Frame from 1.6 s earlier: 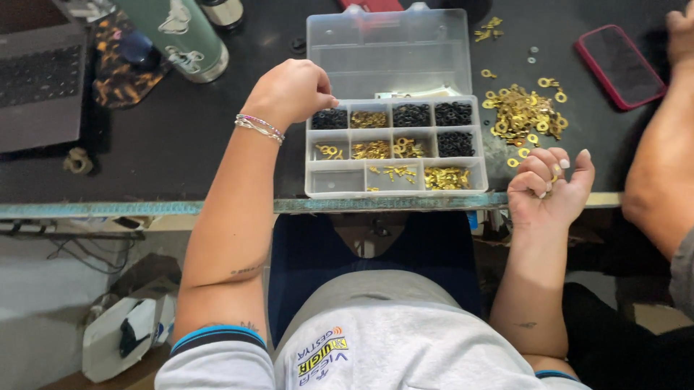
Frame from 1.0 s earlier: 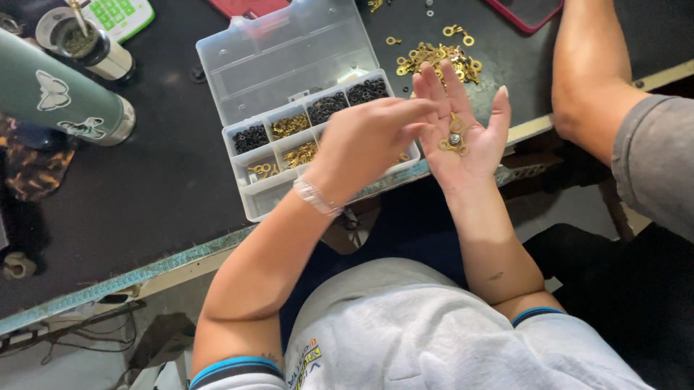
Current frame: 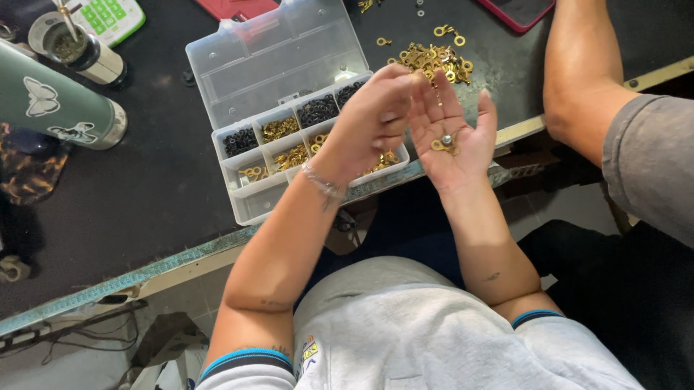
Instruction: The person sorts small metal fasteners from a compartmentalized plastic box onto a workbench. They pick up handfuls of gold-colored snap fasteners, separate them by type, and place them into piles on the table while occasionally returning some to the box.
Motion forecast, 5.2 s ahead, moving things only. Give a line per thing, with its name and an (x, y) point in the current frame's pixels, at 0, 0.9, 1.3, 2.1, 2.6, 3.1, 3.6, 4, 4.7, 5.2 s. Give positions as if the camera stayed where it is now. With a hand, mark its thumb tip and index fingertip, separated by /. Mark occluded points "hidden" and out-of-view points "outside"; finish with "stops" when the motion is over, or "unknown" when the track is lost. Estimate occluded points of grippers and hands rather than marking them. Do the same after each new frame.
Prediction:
small silver nut: (447, 140) (487, 129) (469, 129) (438, 145) (435, 147) (422, 143) hidden hidden hidden (176, 193)
pair of gold ring terminals: (442, 147) (488, 138) (467, 137) (435, 152) (431, 153) (420, 152) (389, 138) (366, 128) hidden hidden
left hand: (421, 75)/(409, 89) (225, 138)/(224, 165) (157, 154)/(165, 171) (191, 154)/(187, 172) (188, 157)/(184, 168) (180, 155)/(176, 151) (387, 147)/(385, 151) (314, 96)/(309, 94) (164, 197)/(151, 197) (177, 192)/(166, 186)
right hand: (483, 91)/(437, 76) (524, 93)/(502, 79) (511, 92)/(476, 64) (476, 101)/(439, 79) (471, 102)/(439, 90) (470, 94)/(426, 61) (422, 88)/(377, 69) (383, 63)/(343, 63) (345, 56)/(327, 67) (363, 133)/(357, 118)

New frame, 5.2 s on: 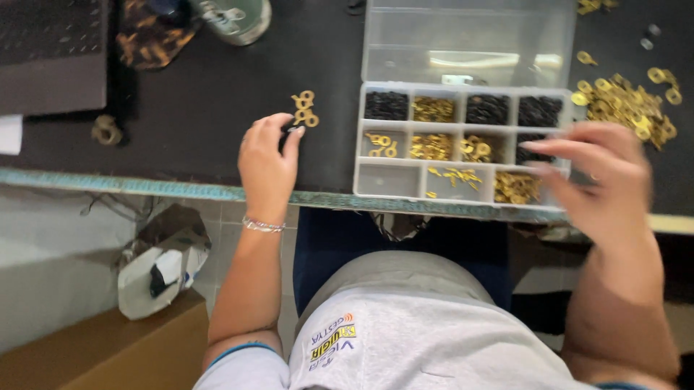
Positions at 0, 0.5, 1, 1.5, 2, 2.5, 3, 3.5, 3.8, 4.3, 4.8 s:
gold ring terminal: hidden hidden hidden (480, 139) (440, 165) hidden hidden hidden (285, 127) stops
gold ring terminal: hidden hidden hidden hidden hidden hidden hidden (471, 138) (444, 153) (437, 185) (439, 180)
left hand: (298, 131)/(290, 120) (295, 128)/(291, 118) (296, 129)/(293, 119) (298, 130)/(296, 121) (434, 167)/(439, 155) (287, 122)/(286, 112) (290, 116)/(279, 105) (292, 123)/(287, 114) (436, 173)/(431, 139) (338, 141)/(346, 130) (373, 176)/(380, 167)
right hand: (532, 163)/(537, 145) (472, 148)/(484, 141) (465, 148)/(488, 139) (490, 144)/(483, 142) (451, 168)/(449, 155) (473, 144)/(465, 141) (469, 158)/(465, 152) (479, 135)/(479, 130) (457, 146)/(454, 142) (453, 180)/(454, 160) (437, 185)/(434, 186)

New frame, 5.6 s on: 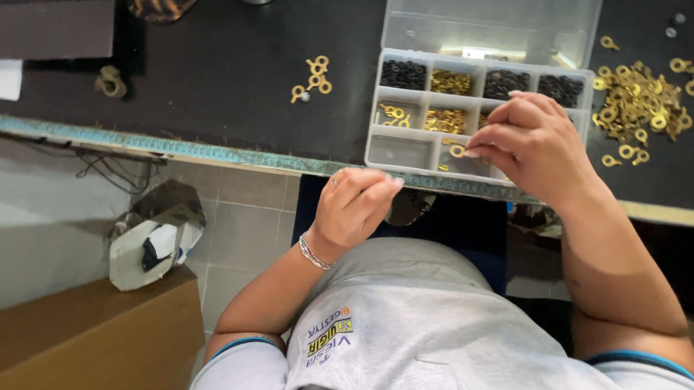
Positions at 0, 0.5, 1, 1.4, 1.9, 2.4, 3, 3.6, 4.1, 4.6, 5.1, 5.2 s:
gold ring terminal: (458, 151) (440, 139) hidden hidden hidden hidden hidden hidden hidden hidden hidden hidden
gold ring terminal: hidden hidden hidden hidden (565, 141) (454, 160) hidden hidden hidden hidden hidden hidden
gold ring terminal: hidden hidden hidden hidden hidden hidden hidden hidden (667, 101) (483, 189) hidden hidden
left hand: (388, 189)/(398, 182) (417, 141)/(442, 138) (321, 92)/(315, 75) (325, 92)/(318, 75) (485, 191)/(493, 145) (443, 143)/(476, 138) (316, 74)/(312, 71) (311, 61)/(309, 58) (324, 69)/(322, 62) (490, 196)/(496, 170) (327, 98)/(323, 81) (329, 100)/(321, 79)
right hand: (468, 150)/(473, 142) (478, 156)/(478, 141) (600, 111)/(623, 80) (617, 102)/(627, 105) (569, 132)/(586, 132) (481, 143)/(470, 137) (596, 141)/(594, 142) (626, 116)/(642, 108) (661, 97)/(679, 99) (481, 186)/(493, 178) outside (658, 123)/(685, 108)

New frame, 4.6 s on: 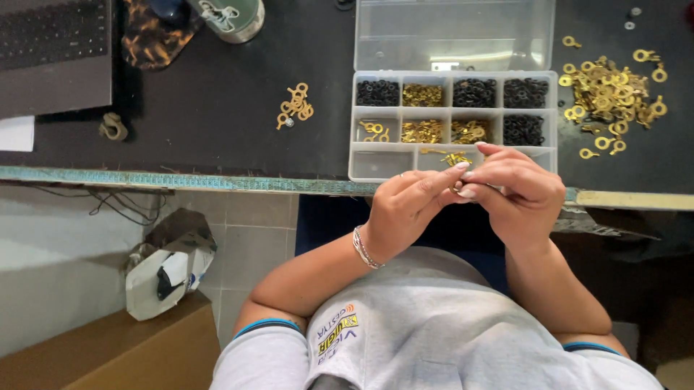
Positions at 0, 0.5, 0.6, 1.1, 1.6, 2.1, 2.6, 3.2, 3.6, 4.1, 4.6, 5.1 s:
few gold ring terminals: hidden hidden hidden hidden hidden hidden hidden (448, 206) (446, 216) (394, 169) (348, 128) (307, 91)
left hand: (466, 195)/(466, 169) (309, 117)/(303, 102) (311, 119)/(301, 100) (313, 117)/(301, 100) (312, 113)/(305, 98) (309, 117)/(305, 106) (466, 199)/(479, 166) (426, 162)/(480, 146) (405, 167)/(475, 151) (368, 163)/(388, 189) (319, 93)/(308, 90) (323, 97)/(310, 79)
right hand: (455, 186)/(467, 177) (667, 111)/(691, 101) (629, 109)/(652, 92) (605, 115)/(612, 95) (623, 109)/(649, 86) (619, 110)/(624, 105) (589, 143)/(594, 148) (476, 215)/(481, 216) (461, 237)/(468, 224) (536, 215)/(541, 209) (595, 170)/(600, 169) (597, 143)/(633, 102)

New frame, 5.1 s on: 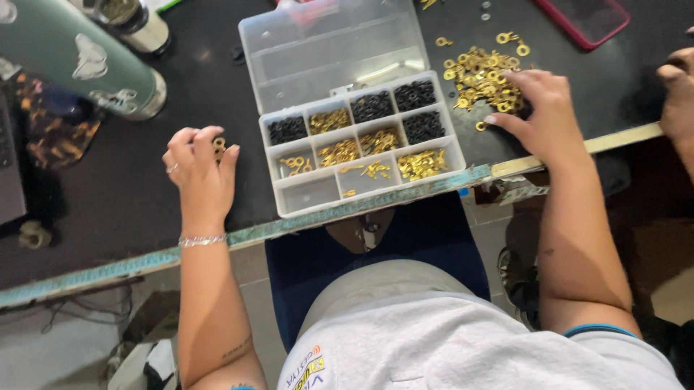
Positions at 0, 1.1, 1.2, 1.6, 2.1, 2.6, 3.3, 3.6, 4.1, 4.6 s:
gold ring terminal: hidden hidden hidden (385, 209) (287, 163) hidden hidden hidden hidden hidden
few gold ring terminals: hidden hidden hidden hidden hidden hidden hidden (498, 89) (409, 157) (377, 166)
left hand: (234, 147)/(219, 134) (322, 185)/(323, 163) (364, 191)/(386, 167) (382, 199)/(401, 188) (281, 154)/(287, 150) (299, 157)/(297, 147) (268, 169)/(269, 161) (292, 182)/(292, 178) (385, 146)/(415, 130) (360, 164)/(380, 145)
right hand: (493, 118)/(506, 76) (491, 117)/(490, 116) (450, 144)/(452, 151) (388, 223)/(378, 221) (474, 158)/(472, 161) (504, 130)/(505, 121) (487, 90)/(490, 85) (495, 82)/(505, 79) (414, 158)/(421, 147) (427, 141)/(434, 142)

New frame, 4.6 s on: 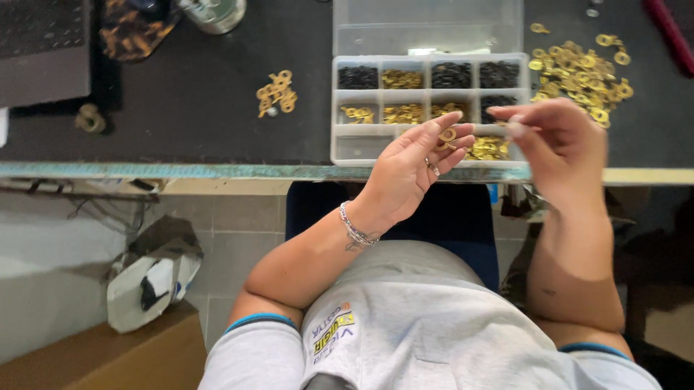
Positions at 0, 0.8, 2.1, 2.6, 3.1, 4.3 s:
left hand: (433, 129)/(456, 116) (270, 76)/(274, 59) (353, 100)/(356, 109) (400, 137)/(405, 126) (413, 153)/(404, 161) (295, 97)/(294, 98)
right hand: (508, 123)/(515, 126) (457, 119)/(463, 120) (576, 80)/(578, 75) (581, 97)/(579, 92) (461, 174)/(460, 164) (474, 173)/(485, 147)

